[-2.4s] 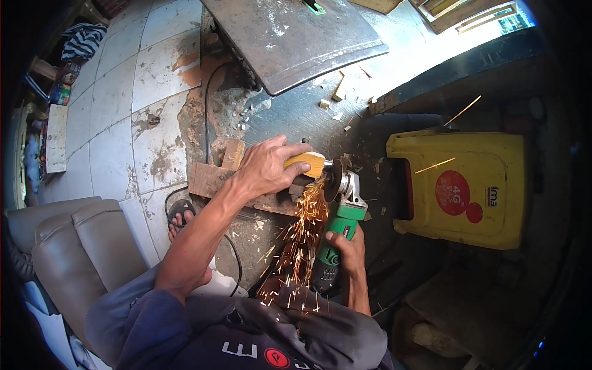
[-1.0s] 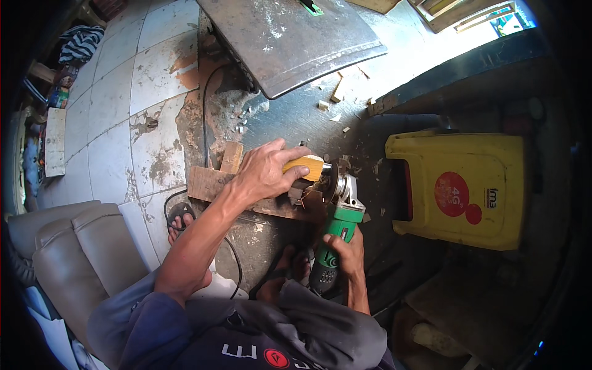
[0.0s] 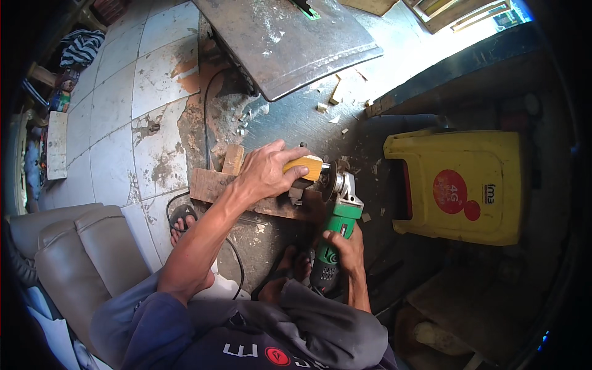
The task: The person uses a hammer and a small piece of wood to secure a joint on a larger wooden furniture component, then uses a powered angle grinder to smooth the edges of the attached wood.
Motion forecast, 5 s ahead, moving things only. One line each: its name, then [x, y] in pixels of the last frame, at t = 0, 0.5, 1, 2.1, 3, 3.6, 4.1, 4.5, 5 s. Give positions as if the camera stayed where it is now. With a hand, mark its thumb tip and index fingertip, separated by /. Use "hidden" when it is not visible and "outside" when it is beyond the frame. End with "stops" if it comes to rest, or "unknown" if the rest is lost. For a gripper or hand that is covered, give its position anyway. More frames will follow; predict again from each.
green angle grinder: [339, 226] [336, 228] [330, 228] [320, 224] [323, 224] [322, 227] [331, 220] [342, 220] [343, 221]
yellow wood block with metal fitting: [301, 167] [299, 168] [293, 164] [290, 163] [291, 164] [287, 162] [283, 161] [289, 167] [290, 170]
left hand: [305, 171]/[305, 153] [302, 170]/[305, 151] [297, 168]/[300, 149] [292, 166]/[296, 148] [292, 166]/[297, 146] [287, 166]/[290, 148] [291, 164]/[292, 150] [294, 170]/[296, 151] [296, 176]/[296, 156]
right hand: [327, 235]/[332, 218] [323, 236]/[328, 221] [317, 236]/[329, 209] [311, 232]/[321, 213] [313, 233]/[325, 211] [313, 239]/[324, 216] [321, 230]/[337, 214] [332, 233]/[355, 213] [338, 234]/[361, 211]

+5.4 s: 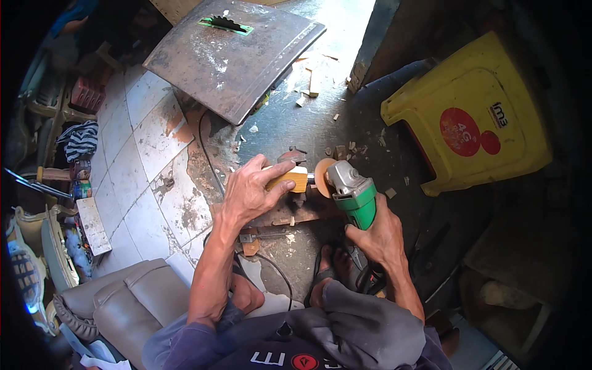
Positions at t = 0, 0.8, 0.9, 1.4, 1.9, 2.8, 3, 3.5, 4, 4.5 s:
green angle grinder: [359, 208] [366, 210] [364, 211] [364, 210] [364, 213] [370, 213] [363, 214] stops
left hand: [290, 185]/[289, 165] [290, 195]/[296, 172] [289, 193]/[295, 169] [282, 190]/[290, 169] [277, 197]/[288, 182] [285, 191]/[291, 178] [287, 193]/[288, 172] [282, 191]/[291, 173] [279, 188]/[292, 175] [279, 184]/[292, 173]

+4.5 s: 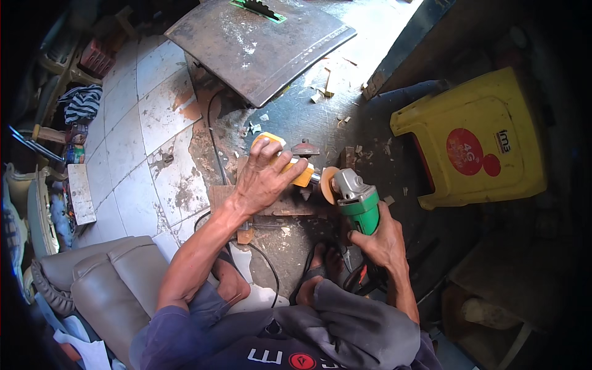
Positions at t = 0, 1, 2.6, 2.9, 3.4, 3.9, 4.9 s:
green angle grinder: [364, 212] [366, 208] [362, 208] [371, 222] [366, 235] stops
yellow wood block with metal fitting: [286, 163] [289, 161] [291, 159] [298, 138] [305, 137] stops
left hand: [287, 174]/[302, 164] [289, 163]/[303, 151] [287, 165]/[308, 158] [290, 144]/[317, 158] [298, 146]/[321, 158] [300, 146]/[322, 158] [302, 150]/[323, 158]
right hand: [354, 234]/[372, 206] [357, 227]/[375, 200] [356, 229]/[373, 202] [361, 240]/[375, 216] [358, 248]/[359, 223] stops

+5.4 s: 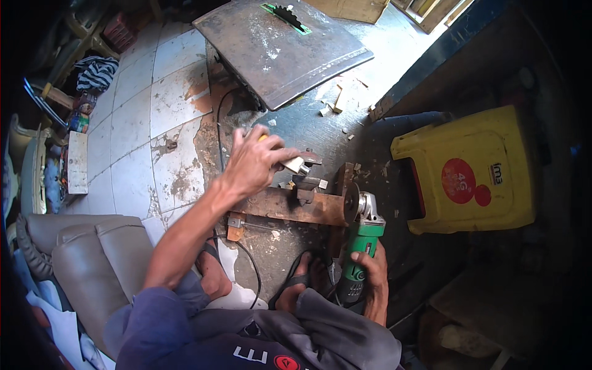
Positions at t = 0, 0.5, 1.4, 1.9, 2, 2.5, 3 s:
green angle grinder: [364, 243] [380, 237] [378, 233] [381, 224] stops
yellow wood block with metal fitting: [285, 157] [290, 159] [274, 213] stops
left hand: [282, 162]/[298, 155] [288, 170]/[297, 151] [325, 261]/[319, 237] [342, 280]/[348, 249] [342, 279]/[350, 249] [338, 278]/[350, 248] [358, 286]/[347, 241]
right hand: [356, 255]/[353, 235] [384, 245]/[370, 229] [390, 237]/[375, 212] [386, 231]/[378, 211] [388, 232]/[378, 212] [387, 226]/[374, 208] [391, 231]/[374, 203]

